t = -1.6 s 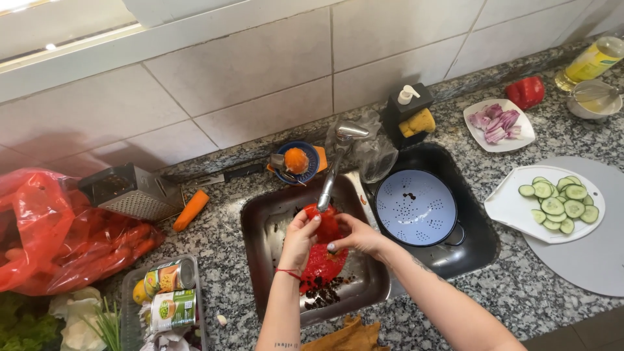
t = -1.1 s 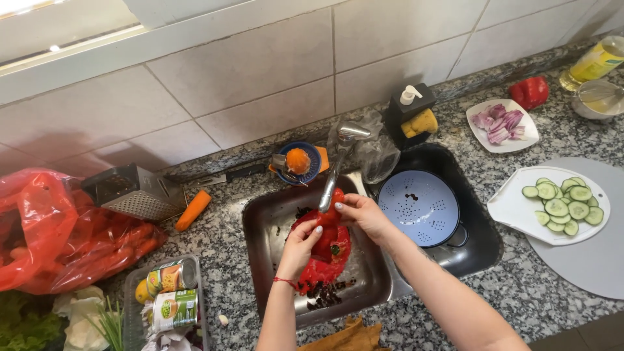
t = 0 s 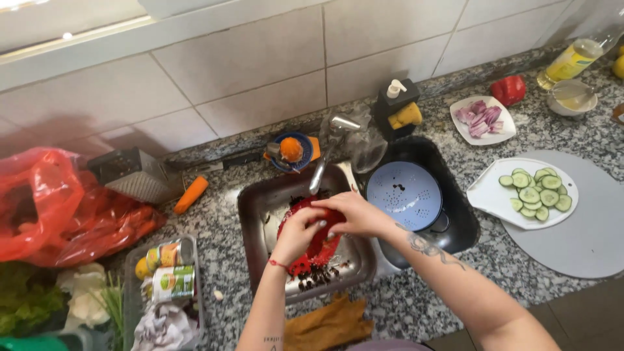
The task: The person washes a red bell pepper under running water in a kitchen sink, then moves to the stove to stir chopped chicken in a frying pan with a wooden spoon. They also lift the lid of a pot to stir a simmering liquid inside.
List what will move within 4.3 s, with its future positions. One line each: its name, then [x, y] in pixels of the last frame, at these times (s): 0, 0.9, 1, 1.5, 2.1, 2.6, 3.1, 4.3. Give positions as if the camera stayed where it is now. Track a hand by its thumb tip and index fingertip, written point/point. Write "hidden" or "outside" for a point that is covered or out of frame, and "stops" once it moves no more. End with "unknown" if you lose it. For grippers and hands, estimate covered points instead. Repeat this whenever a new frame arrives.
red bell pepper pieces: [324, 220] [301, 230] [304, 235] [302, 241] [304, 232] [332, 236] [455, 213] [490, 194]
left hand: [324, 225]/[328, 214] [295, 245]/[290, 247] [284, 252]/[277, 244] [278, 239]/[282, 243] [309, 239]/[309, 225] [320, 240]/[327, 227] [405, 236]/[403, 227] [309, 234]/[342, 223]
right hand: [327, 236]/[313, 204] [317, 236]/[318, 240] [327, 227]/[330, 232] [331, 241]/[329, 243] [312, 233]/[316, 218] [334, 252]/[336, 238] [455, 223]/[451, 213] [339, 257]/[322, 236]

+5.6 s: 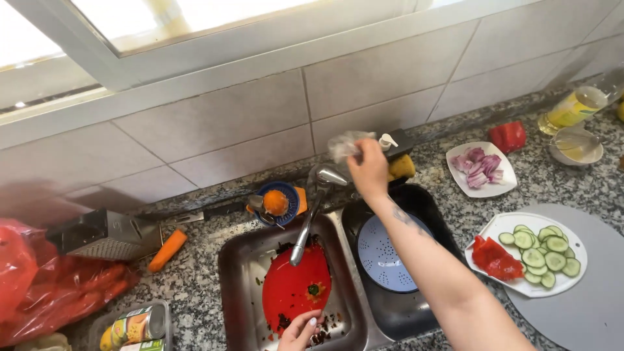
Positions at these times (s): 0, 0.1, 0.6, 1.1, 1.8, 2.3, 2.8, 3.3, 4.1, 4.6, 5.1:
red oval cutting board: [296, 287] [296, 287] [296, 287] [296, 287] [296, 287] [296, 287] [296, 287] [296, 287] [294, 284] [272, 283] [282, 295]
clear plastic bag: [348, 146] [334, 156] [344, 156] [322, 285] outside outside outside outside stops
bell pepper stem core: [314, 290] [314, 290] [314, 290] [314, 290] [314, 290] [314, 290] [314, 290] [314, 290] [314, 290] [308, 297] [304, 315]
left hand: [314, 318]/[320, 311] [315, 314]/[321, 307] [317, 318]/[319, 306] [314, 332]/[319, 309] outside outside outside outside [277, 307]/[261, 308] [258, 307]/[258, 299] [260, 314]/[246, 294]
right hand: [351, 157]/[355, 146] [329, 160]/[335, 154] [343, 165]/[352, 166] [319, 312]/[313, 291] [332, 294]/[328, 286] [347, 327]/[331, 295] [354, 308]/[344, 302] outside [309, 317]/[311, 277] [307, 303]/[310, 293] [327, 295]/[306, 286]

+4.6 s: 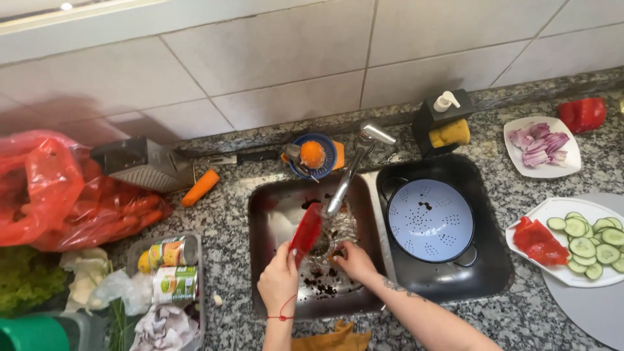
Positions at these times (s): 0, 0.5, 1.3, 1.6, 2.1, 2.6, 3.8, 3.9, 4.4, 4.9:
red oval cutting board: [306, 234] [320, 247] [429, 216] [427, 206] [433, 210] [429, 210] [437, 208] [433, 206] [431, 204] [444, 208]
bell pepper stem core: [336, 253] [340, 268] [340, 268] [340, 268] [330, 279] [321, 290] [148, 272] stops
left hand: [291, 254]/[291, 247] [302, 258]/[290, 237] [356, 218]/[352, 209] [329, 268]/[327, 266] [357, 291]/[348, 279] [327, 278]/[331, 273] [307, 258]/[309, 260] [311, 250]/[319, 250] [325, 250]/[332, 247] [335, 243]/[335, 237]
right hand: [335, 259]/[338, 250] [362, 253]/[342, 241] [443, 246]/[444, 242] [440, 235]/[442, 227] [443, 239]/[450, 231] [436, 245]/[445, 230] [444, 239]/[452, 232] [441, 238]/[449, 230] [440, 234]/[447, 228] [450, 238]/[456, 232]

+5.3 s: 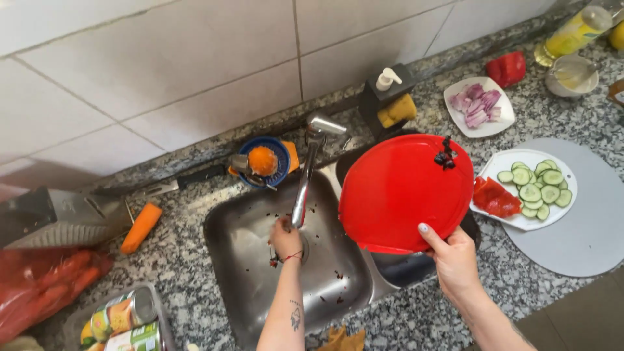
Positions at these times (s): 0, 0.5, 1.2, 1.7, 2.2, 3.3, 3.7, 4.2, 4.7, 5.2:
red oval cutting board: [406, 194] [402, 197] [392, 211] [407, 207] [400, 206] [406, 210] [396, 212] [377, 238] [355, 256] [346, 270]
left hand: [291, 228]/[286, 220] [319, 232]/[313, 210] [326, 249]/[317, 223] [304, 218]/[285, 197] [310, 277]/[309, 251] [303, 268]/[305, 251] [285, 260]/[279, 238] [311, 267]/[297, 248] [303, 297]/[283, 268] [310, 322]/[288, 301]
right hand: [422, 225]/[424, 215] [419, 226]/[422, 216] [416, 241]/[417, 227] [427, 237]/[428, 223] [418, 238]/[420, 227] [422, 245]/[426, 235] [410, 244]/[413, 234] [406, 272]/[404, 256] [405, 287]/[398, 274] [380, 283]/[376, 276]

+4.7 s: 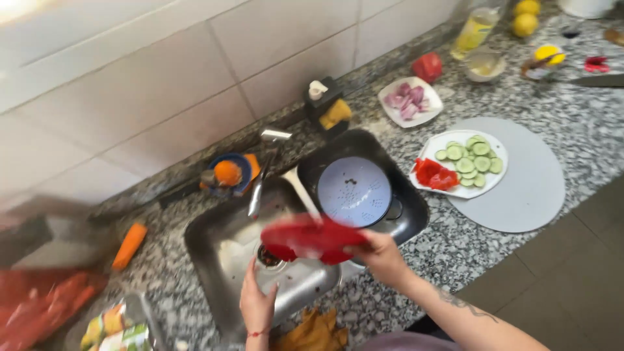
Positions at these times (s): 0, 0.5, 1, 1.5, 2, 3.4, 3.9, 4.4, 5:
red oval cutting board: [314, 240] [311, 257] [315, 279] [327, 222] [236, 129] [244, 120] [244, 120] [244, 120] hidden
left hand: [277, 287]/[256, 264] [271, 295]/[253, 283] [278, 244]/[266, 236] [263, 295]/[263, 278] [278, 297]/[276, 280] outside/[290, 350] unknown
right hand: [345, 250]/[338, 241] [330, 255]/[329, 251] [317, 259]/[318, 256] [334, 218]/[328, 211] [251, 109]/[251, 108] [329, 332]/[318, 337] [381, 314]/[357, 295] [591, 241]/[590, 214] outside

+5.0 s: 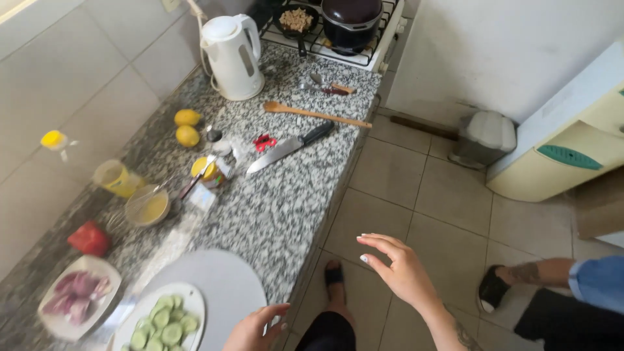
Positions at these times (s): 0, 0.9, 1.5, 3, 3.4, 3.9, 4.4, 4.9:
wooden spoon: [317, 114] [340, 49] outside outside outside outside outside outside
left hand: [281, 324]/[287, 306] [333, 125]/[331, 126] [312, 47]/[297, 43] [308, 42]/[301, 41] stops
right hand: [366, 257]/[358, 242] [387, 63]/[378, 64] outside outside outside outside outside outside

